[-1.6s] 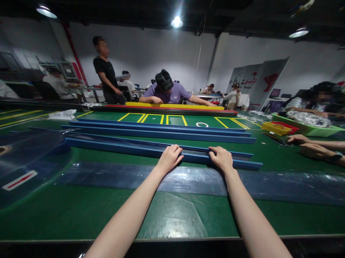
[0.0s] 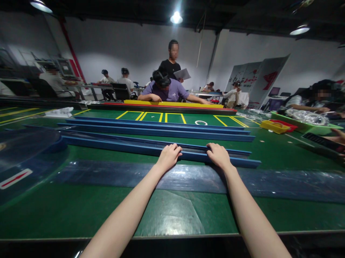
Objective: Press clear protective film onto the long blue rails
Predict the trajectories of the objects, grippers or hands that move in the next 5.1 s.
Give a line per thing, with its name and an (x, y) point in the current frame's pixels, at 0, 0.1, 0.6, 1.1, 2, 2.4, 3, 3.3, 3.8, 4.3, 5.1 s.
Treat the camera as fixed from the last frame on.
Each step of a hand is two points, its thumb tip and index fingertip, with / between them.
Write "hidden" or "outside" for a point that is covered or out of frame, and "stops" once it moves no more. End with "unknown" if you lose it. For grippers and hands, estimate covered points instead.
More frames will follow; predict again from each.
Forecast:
long blue channel rail: (157, 148) (157, 148) (156, 148) (157, 148) (174, 151) (178, 152) stops
right hand: (209, 150)/(207, 147) (209, 150)/(206, 147) (208, 150)/(206, 148) (192, 148)/(191, 146) (212, 149)/(209, 147) (215, 148)/(212, 148) (201, 150)/(199, 152) (193, 153)/(193, 156) (191, 155)/(191, 155) stops

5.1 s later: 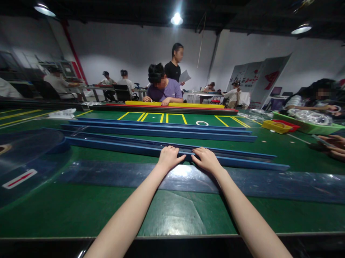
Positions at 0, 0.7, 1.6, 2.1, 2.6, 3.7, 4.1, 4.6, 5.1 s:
long blue channel rail: (180, 153) (180, 152) (181, 152) (181, 153) (180, 152) (190, 153) (189, 153) (190, 154) (195, 153)
right hand: (192, 156)/(192, 156) (192, 156)/(192, 156) (196, 149)/(194, 149) (195, 149)/(195, 147) (198, 147)/(197, 148) (210, 146)/(208, 146) (193, 150)/(192, 146) (195, 147)/(193, 147) (213, 148)/(210, 148)

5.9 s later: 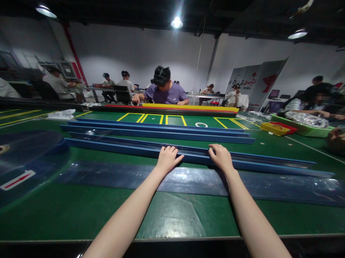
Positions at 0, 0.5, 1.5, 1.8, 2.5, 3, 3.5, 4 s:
right hand: (210, 149)/(208, 149) (198, 155)/(198, 158) (195, 157)/(194, 157) (194, 155)/(194, 156) (191, 156)/(194, 157) stops

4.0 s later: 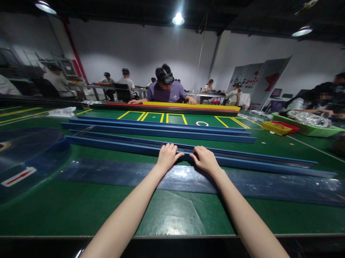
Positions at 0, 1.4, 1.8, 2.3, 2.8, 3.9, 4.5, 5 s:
long blue channel rail: (195, 153) (199, 154) (205, 154) stops
right hand: (191, 154)/(193, 155) (204, 146)/(202, 149) (216, 148)/(213, 149) (206, 147)/(204, 148) (198, 151)/(196, 151) (191, 156)/(190, 155) stops

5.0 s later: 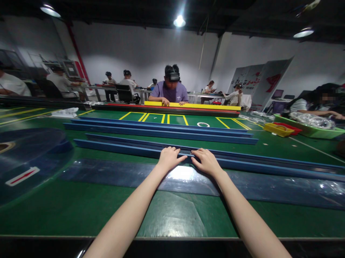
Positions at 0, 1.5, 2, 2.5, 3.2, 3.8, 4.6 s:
long blue channel rail: (205, 157) (205, 157) (205, 157) (206, 156) (212, 158) stops
right hand: (192, 158)/(191, 155) (192, 158)/(191, 157) (194, 151)/(195, 151) (195, 149)/(195, 151) (216, 148)/(214, 151) (211, 148)/(211, 151) (197, 148)/(197, 150)

